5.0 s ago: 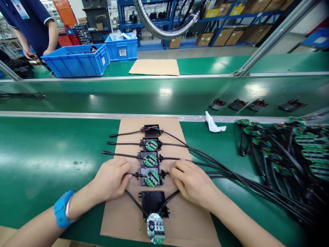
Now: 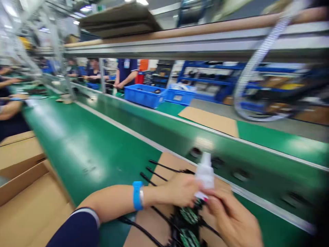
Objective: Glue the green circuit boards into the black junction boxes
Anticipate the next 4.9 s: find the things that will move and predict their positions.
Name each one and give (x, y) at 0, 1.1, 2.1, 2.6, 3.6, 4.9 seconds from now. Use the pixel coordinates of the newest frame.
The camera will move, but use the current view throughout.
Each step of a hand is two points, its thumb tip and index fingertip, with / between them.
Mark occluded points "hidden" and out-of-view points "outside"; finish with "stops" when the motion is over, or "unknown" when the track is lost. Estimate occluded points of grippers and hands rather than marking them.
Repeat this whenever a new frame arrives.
white glue tube: (205, 176) (222, 180) (203, 167) (209, 172) (208, 169) (216, 199)
left hand: (212, 184)/(212, 197) (201, 198)/(205, 201) (194, 201)/(201, 190) (193, 203)/(201, 191) (193, 204)/(201, 190) (181, 189)/(186, 193)
right hand: (208, 200)/(204, 192) (218, 179)/(216, 186) (199, 168)/(200, 173) (205, 172)/(208, 178) (205, 170)/(207, 175) (213, 195)/(211, 200)

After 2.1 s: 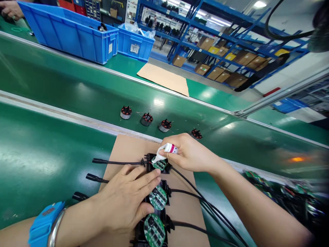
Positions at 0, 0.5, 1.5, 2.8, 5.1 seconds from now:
white glue tube: (166, 150) (173, 156) (171, 151) (183, 199) outside
left hand: (155, 207)/(163, 180) (154, 208)/(162, 181) (154, 208)/(162, 180) (138, 194)/(145, 195) outside
right hand: (160, 152)/(162, 156) (168, 157)/(171, 163) (167, 152)/(169, 156) (181, 197)/(179, 207) outside

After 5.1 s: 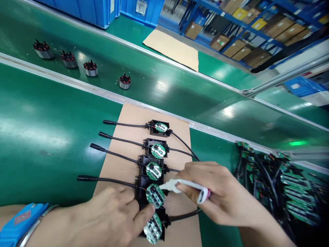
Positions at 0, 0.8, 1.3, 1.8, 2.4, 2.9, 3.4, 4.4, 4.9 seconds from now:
white glue tube: (186, 186) (180, 212) (176, 197) (174, 242) outside (179, 239) (177, 238) (218, 130) (227, 142)
left hand: (133, 224)/(154, 203) (134, 231)/(151, 207) (132, 229)/(152, 208) outside outside/(148, 244) outside/(147, 246) outside outside/(147, 241) (121, 215)/(127, 210)
right hand: (181, 183)/(175, 189) (184, 216)/(177, 224) (179, 199)/(173, 208) outside outside outside (182, 242)/(174, 246) (217, 124)/(213, 123) (185, 234)/(180, 229)

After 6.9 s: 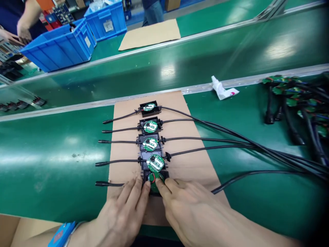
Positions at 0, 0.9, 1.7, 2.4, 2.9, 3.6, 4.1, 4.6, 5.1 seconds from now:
left hand: (135, 200)/(148, 182) (148, 201)/(160, 194) (156, 210)/(167, 186) (132, 166)/(136, 169) (137, 160)/(139, 164) (137, 158)/(142, 161) (133, 162)/(140, 163) (139, 175)/(148, 159) (149, 169)/(156, 170)
right hand: (171, 205)/(157, 187) (177, 187)/(176, 195) (179, 182)/(169, 187) (186, 175)/(183, 182) (171, 170)/(169, 175) (164, 173)/(154, 160) (164, 173)/(154, 161) (166, 171)/(160, 169) (170, 165)/(170, 172)

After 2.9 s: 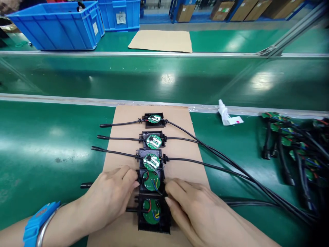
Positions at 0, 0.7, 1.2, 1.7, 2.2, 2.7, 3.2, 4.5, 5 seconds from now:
round green circuit board with cables: (152, 181) (152, 180) (152, 179) (153, 180) (154, 178) (157, 178) (154, 176) (152, 188) (152, 188)
left hand: (134, 181)/(136, 185) (136, 179)/(140, 182) (129, 180)/(136, 182) (133, 197)/(146, 178) (147, 193)/(153, 194) (145, 198)/(164, 184) (146, 199)/(165, 183) (132, 160)/(133, 164) (134, 161)/(135, 165)
right hand: (172, 198)/(168, 203) (163, 200)/(152, 180) (163, 200)/(152, 180) (166, 199)/(159, 193) (171, 193)/(171, 200) (177, 188)/(170, 192) (176, 182)/(171, 189) (163, 167)/(150, 157) (160, 169)/(148, 157)

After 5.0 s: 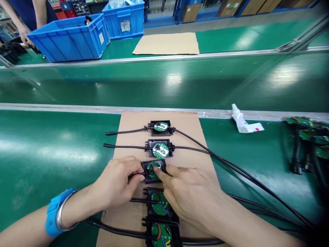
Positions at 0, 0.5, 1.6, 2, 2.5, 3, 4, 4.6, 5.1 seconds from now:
round green circuit board with cables: (154, 170) (154, 172) (157, 173) (157, 172) (156, 172) (157, 172) (154, 184) stops
left hand: (140, 173)/(141, 177) (128, 179)/(136, 181) (147, 188)/(158, 180) (149, 188)/(156, 185) (144, 192)/(162, 178) (144, 191)/(162, 179) (140, 151)/(142, 152) (146, 148)/(144, 152) (146, 147)/(149, 149)
right hand: (168, 182)/(155, 168) (166, 184)/(156, 172) (182, 191)/(171, 178) (173, 175)/(173, 184) (178, 180)/(178, 187) (176, 176)/(169, 177) (188, 159)/(182, 160) (176, 160)/(164, 153) (173, 159)/(167, 158)

